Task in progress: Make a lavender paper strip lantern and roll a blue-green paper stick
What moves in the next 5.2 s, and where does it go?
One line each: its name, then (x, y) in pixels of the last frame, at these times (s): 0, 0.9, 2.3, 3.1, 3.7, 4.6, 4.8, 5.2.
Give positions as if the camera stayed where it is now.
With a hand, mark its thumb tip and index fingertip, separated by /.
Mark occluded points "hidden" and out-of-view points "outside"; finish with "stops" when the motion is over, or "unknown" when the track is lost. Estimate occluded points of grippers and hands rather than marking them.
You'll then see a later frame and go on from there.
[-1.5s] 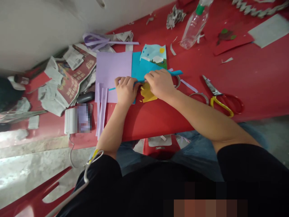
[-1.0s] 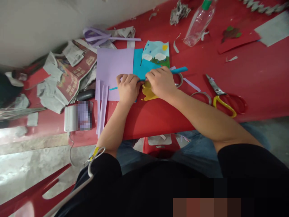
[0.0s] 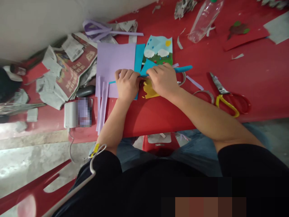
blue-green rolled paper stick: (145, 72) (146, 75) (146, 76) (147, 75) (146, 75) (159, 58) stops
left hand: (141, 75)/(140, 78) (141, 77)/(140, 78) (142, 78)/(141, 77) (143, 78)/(140, 77) (142, 77)/(140, 76) (145, 78)/(142, 83) (145, 77)/(143, 83) (143, 77)/(141, 87)
right hand: (150, 74)/(148, 76) (148, 73)/(148, 76) (149, 74)/(148, 76) (149, 72)/(148, 73) (149, 73)/(148, 76) (152, 66)/(154, 71) (152, 65)/(154, 72) (151, 67)/(149, 69)

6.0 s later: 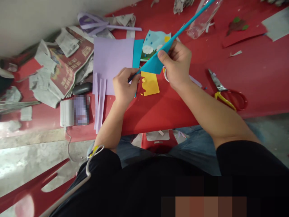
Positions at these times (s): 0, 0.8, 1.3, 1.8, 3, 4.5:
blue-green rolled paper stick: (165, 49) (164, 47) (163, 49) (161, 51) (159, 53) (169, 45)
left hand: (139, 74)/(139, 72) (143, 73)/(145, 78) (143, 77)/(143, 79) (149, 75)/(148, 83) (150, 77)/(149, 86) (152, 84)/(147, 85)
right hand: (158, 51)/(161, 53) (153, 57)/(153, 61) (152, 57)/(153, 60) (152, 59)/(154, 61) (153, 55)/(155, 62) (161, 46)/(161, 54)

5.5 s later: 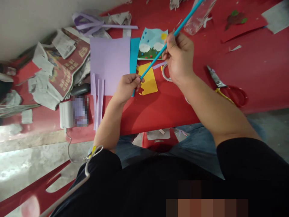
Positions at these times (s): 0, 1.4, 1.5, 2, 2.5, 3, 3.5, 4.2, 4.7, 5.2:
blue-green rolled paper stick: (168, 45) (153, 59) (153, 59) (149, 63) (146, 63) (142, 63) (138, 63) (151, 65) (130, 59) (146, 58)
thin tape roll: hidden hidden hidden hidden hidden (194, 96) (194, 96) (166, 90) (134, 75) (142, 85)
left hand: (141, 78)/(142, 83) (147, 76)/(144, 73) (147, 76)/(145, 74) (147, 73)/(148, 80) (146, 73)/(145, 81) (143, 73)/(145, 80) (139, 69)/(141, 77) (148, 80)/(148, 86) (130, 66)/(136, 75) (143, 77)/(143, 83)
right hand: (167, 32)/(167, 45) (147, 56)/(147, 69) (147, 57)/(148, 69) (146, 67)/(144, 76) (144, 69)/(145, 74) (170, 71)/(172, 67) (169, 72)/(172, 69) (168, 94)/(163, 87) (130, 75)/(134, 68) (141, 79)/(145, 78)

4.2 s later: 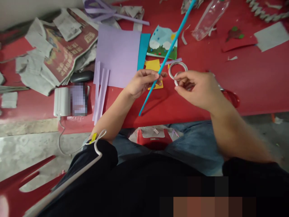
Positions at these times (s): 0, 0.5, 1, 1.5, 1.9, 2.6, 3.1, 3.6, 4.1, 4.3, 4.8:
blue-green rolled paper stick: (167, 57) (147, 48) (163, 50) (163, 51) (157, 51) (164, 54) (151, 53) (149, 55) (150, 57) (150, 57) (150, 59)
thin tape roll: (177, 84) (149, 64) (155, 75) (159, 75) (158, 76) (158, 80) (155, 75) (157, 75) (157, 75) (157, 76) (157, 77)
left hand: (162, 72)/(159, 79) (146, 55)/(149, 66) (158, 67)/(154, 75) (156, 63)/(152, 72) (152, 58)/(152, 72) (155, 66)/(153, 76) (150, 61)/(151, 71) (144, 59)/(148, 69) (147, 58)/(152, 67) (145, 53)/(151, 67) (148, 56)/(150, 67)
right hand: (177, 88)/(174, 81) (146, 64)/(149, 59) (154, 70)/(157, 70) (155, 67)/(157, 70) (154, 72)/(154, 70) (158, 82)/(153, 82) (162, 87)/(160, 86) (166, 71)/(162, 67) (162, 69)/(160, 67) (162, 65)/(162, 63) (166, 63)/(163, 67)

